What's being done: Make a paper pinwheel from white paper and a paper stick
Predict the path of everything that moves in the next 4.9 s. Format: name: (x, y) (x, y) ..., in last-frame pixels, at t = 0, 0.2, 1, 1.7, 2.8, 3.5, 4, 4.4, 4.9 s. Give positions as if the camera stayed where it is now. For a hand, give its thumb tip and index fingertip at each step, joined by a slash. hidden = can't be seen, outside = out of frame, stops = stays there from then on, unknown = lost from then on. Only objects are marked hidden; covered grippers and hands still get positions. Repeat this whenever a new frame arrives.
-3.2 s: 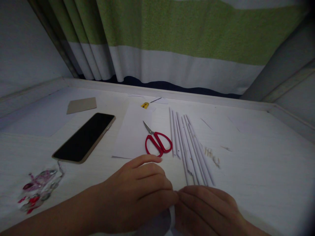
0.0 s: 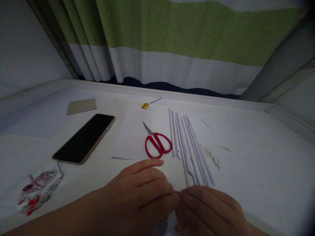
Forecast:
white paper pinwheel head with toothpick pin: (168, 224) (168, 224) (186, 176) (206, 128) (215, 54) (239, 45) hidden hidden hidden
left hand: (168, 202)/(176, 206) (169, 197)/(175, 202) (198, 200)/(193, 171) (215, 141)/(188, 103) (210, 71)/(198, 56) (225, 61)/(215, 56) unknown

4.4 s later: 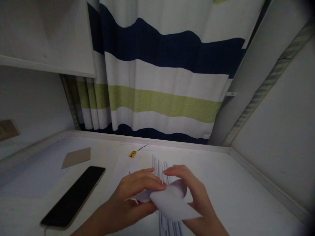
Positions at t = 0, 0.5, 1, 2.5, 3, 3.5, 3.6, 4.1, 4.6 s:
white paper pinwheel head with toothpick pin: (167, 198) (163, 202) (190, 153) (197, 151) (214, 214) (202, 229) stops
rolled white paper stick: hidden hidden hidden (160, 190) (178, 177) (161, 202) (162, 204) (161, 204) (164, 205)
left hand: (160, 205)/(166, 190) (157, 207)/(158, 196) (151, 160)/(148, 155) (162, 163)/(161, 160) (176, 163)/(178, 168) (186, 193)/(189, 192) (187, 196)/(192, 195) (187, 198)/(195, 197) (186, 201)/(194, 199)
right hand: (167, 195)/(168, 178) (161, 204)/(156, 194) (193, 158)/(194, 153) (201, 153)/(200, 151) (234, 214)/(223, 206) (230, 234)/(212, 222) outside/(212, 222) outside/(213, 226) outside/(212, 226)

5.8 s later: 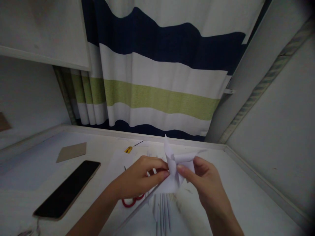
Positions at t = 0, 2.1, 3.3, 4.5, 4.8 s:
white paper pinwheel head with toothpick pin: (174, 167) (217, 157) hidden (209, 161) (209, 161)
rolled white paper stick: (143, 204) (235, 192) hidden (227, 191) (227, 191)
rectangular white paper sheet: (113, 170) (113, 170) (113, 181) (144, 175) (139, 184)
left hand: (169, 175)/(175, 178) (155, 148)/(155, 148) (115, 159)/(113, 158) (146, 144)/(152, 146) (144, 144)/(151, 146)
right hand: (177, 167)/(176, 161) (231, 171)/(232, 169) (203, 152)/(206, 155) (171, 165)/(166, 153) (165, 171)/(153, 163)

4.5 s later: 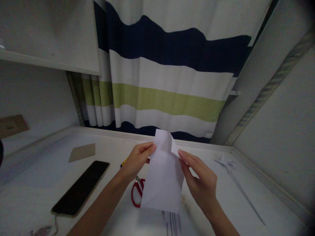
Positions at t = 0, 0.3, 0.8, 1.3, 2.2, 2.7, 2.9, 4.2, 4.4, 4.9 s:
rectangular white paper sheet: (163, 174) (161, 182) (157, 179) (161, 207) (165, 215) (163, 216) (162, 216) (160, 216) stops
left hand: (158, 145)/(163, 147) (156, 145)/(163, 147) (161, 153)/(165, 151) (176, 179)/(177, 185) (180, 188)/(182, 195) (179, 188)/(187, 192) (179, 189)/(188, 190) (176, 188)/(186, 193) (177, 192)/(187, 196) (178, 189)/(187, 191)
right hand: (182, 166)/(179, 154) (178, 171)/(167, 164) (168, 182)/(163, 170) (176, 165)/(171, 165) (178, 165)/(177, 171) (178, 164)/(177, 170) (179, 164)/(178, 169) (177, 165)/(176, 169) (176, 164)/(178, 173) (179, 159)/(176, 171)

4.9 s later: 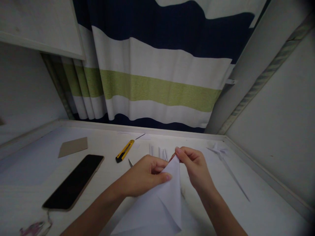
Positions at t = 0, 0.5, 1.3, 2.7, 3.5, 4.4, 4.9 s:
rectangular white paper sheet: (155, 206) (151, 202) (155, 195) (149, 197) (146, 180) (142, 173) (140, 168)
left hand: (174, 180)/(183, 181) (170, 172)/(176, 175) (169, 170)/(169, 175) (164, 170)/(166, 172) (159, 162)/(158, 166) (151, 149)/(150, 150) (144, 141)/(144, 142)
right hand: (175, 149)/(172, 161) (169, 154)/(170, 163) (174, 150)/(173, 160) (168, 155)/(173, 174) (162, 160)/(167, 178) (157, 167)/(160, 186) (158, 164)/(159, 182)

